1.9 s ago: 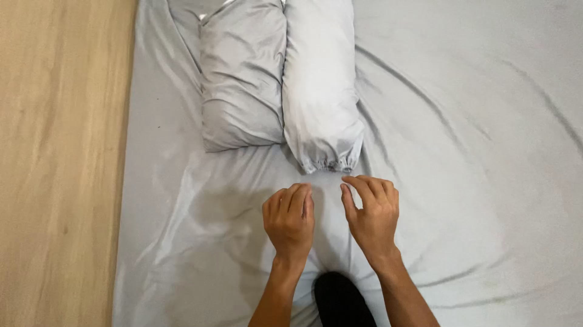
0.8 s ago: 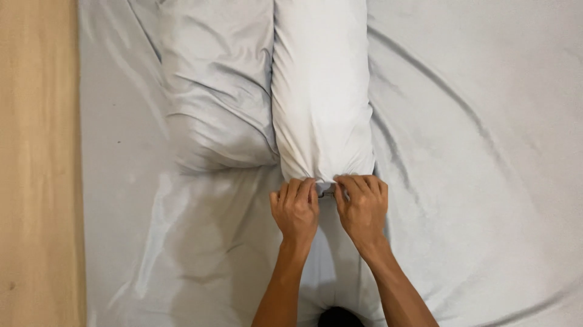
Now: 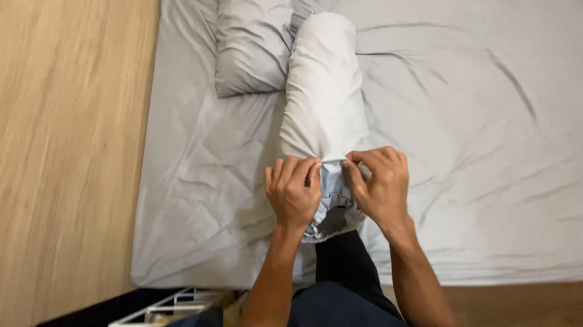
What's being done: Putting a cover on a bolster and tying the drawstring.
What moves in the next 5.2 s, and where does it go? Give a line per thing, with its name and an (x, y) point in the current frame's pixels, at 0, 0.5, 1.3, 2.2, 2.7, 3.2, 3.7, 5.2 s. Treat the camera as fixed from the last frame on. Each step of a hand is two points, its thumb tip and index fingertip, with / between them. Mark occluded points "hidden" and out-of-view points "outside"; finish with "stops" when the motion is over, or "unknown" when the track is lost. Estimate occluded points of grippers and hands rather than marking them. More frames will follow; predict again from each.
bolster in light grey drawstring cover: (324, 114) (323, 170) (349, 283) (389, 228) (391, 212) (413, 228) (414, 259) outside
left hand: (319, 160)/(316, 157) (318, 208)/(314, 205) (331, 298)/(323, 303) (390, 186)/(380, 192) (392, 250)/(370, 234) (379, 225)/(366, 212) (365, 234)/(353, 221) outside
right hand: (345, 160)/(350, 157) (345, 205)/(350, 201) (386, 281)/(398, 276) (436, 318)/(459, 311) (412, 215)/(427, 187) (421, 228)/(415, 226) (382, 270)/(382, 241) outside

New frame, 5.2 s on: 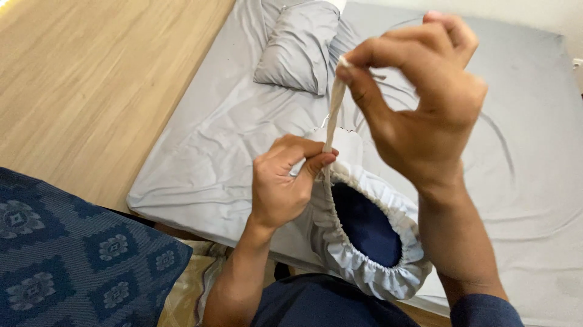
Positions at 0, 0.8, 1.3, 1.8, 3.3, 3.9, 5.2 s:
bolster in light grey drawstring cover: (355, 213) (339, 216) (321, 205) (313, 207) (335, 194) (399, 171) (370, 187)
left hand: (333, 156)/(329, 149) (278, 46)/(280, 47) outside/(250, 28) outside/(281, 18) (337, 174)/(339, 165) (428, 152)/(432, 144) (374, 138)/(377, 133)
right hand: (346, 70)/(355, 64) (298, 150)/(292, 143) (303, 174)/(298, 170) (291, 173)/(288, 171) (340, 127)/(339, 121) (444, 130)/(450, 112) (385, 141)/(387, 136)

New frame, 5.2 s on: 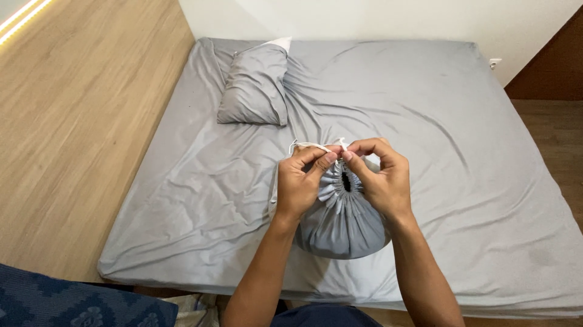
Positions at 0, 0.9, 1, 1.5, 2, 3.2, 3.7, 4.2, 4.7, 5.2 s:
bolster in light grey drawstring cover: (341, 200) (321, 206) (321, 207) (318, 212) (315, 217) (302, 219) (306, 221) (308, 223) stops
left hand: (335, 155)/(337, 150) (313, 176)/(305, 177) (317, 174)/(307, 147) (311, 176)/(312, 166) (311, 199)/(306, 197) (309, 196)/(318, 191) (294, 182)/(314, 180) (299, 182)/(306, 179) (306, 189)/(309, 185) (314, 202)/(317, 190)
right hand: (345, 156)/(346, 151) (336, 163)/(336, 152) (336, 163)/(335, 154) (340, 175)/(334, 165) (332, 197)/(331, 194) (385, 213)/(377, 200) (333, 189)/(321, 186) (321, 184)/(317, 179) (316, 188)/(327, 182) (316, 190)/(329, 184)

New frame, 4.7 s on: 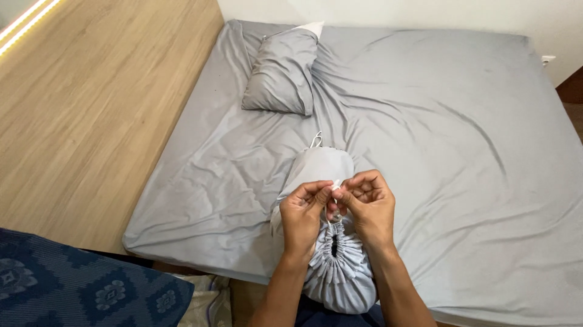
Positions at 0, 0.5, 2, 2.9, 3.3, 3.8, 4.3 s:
left hand: (328, 189)/(332, 184) (336, 203)/(341, 191) (326, 197)/(328, 187) (303, 191)/(302, 190) (270, 195)/(273, 199) (247, 201)/(257, 212) (248, 201)/(256, 215)
right hand: (340, 188)/(353, 183) (340, 191)/(354, 185) (337, 192)/(330, 189) (358, 182)/(353, 180) (374, 171)/(371, 169) (382, 181)/(372, 184) (401, 172)/(399, 188)

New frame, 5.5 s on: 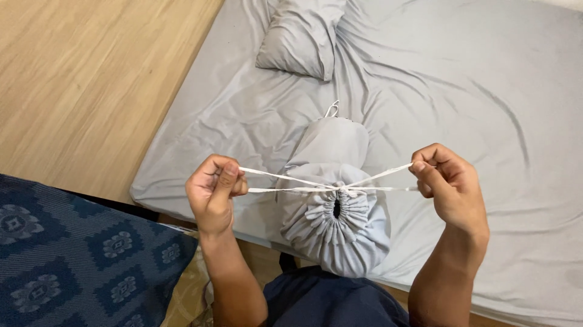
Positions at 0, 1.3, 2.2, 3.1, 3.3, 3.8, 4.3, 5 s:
left hand: (231, 163)/(238, 172) (309, 225)/(329, 204) (315, 227)/(314, 218) (315, 239)/(314, 186) (316, 261)/(304, 231) (319, 227)/(309, 224) (294, 182)/(299, 200) (320, 174)/(327, 164)
right hand: (419, 163)/(416, 170) (363, 216)/(352, 194) (349, 213)/(358, 216) (361, 198)/(344, 175) (348, 230)/(317, 219) (342, 231)/(342, 220) (365, 183)/(362, 197) (339, 180)/(329, 167)

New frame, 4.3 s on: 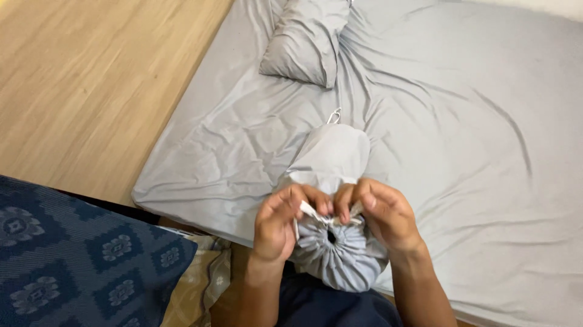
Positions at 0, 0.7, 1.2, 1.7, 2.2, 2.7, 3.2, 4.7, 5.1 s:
left hand: (294, 198)/(299, 215) (320, 188)/(327, 178) (326, 188)/(330, 175) (328, 185)/(329, 176) (327, 190)/(324, 187) (329, 189)/(323, 181) (330, 199)/(339, 190) (332, 191)/(333, 187) (331, 205)/(332, 206)
right hand: (365, 200)/(362, 213) (339, 194)/(329, 180) (342, 192)/(334, 177) (339, 193)/(335, 181) (342, 192)/(343, 188) (342, 194)/(348, 187) (340, 202)/(337, 191) (336, 207)/(345, 188) (345, 210)/(352, 194)

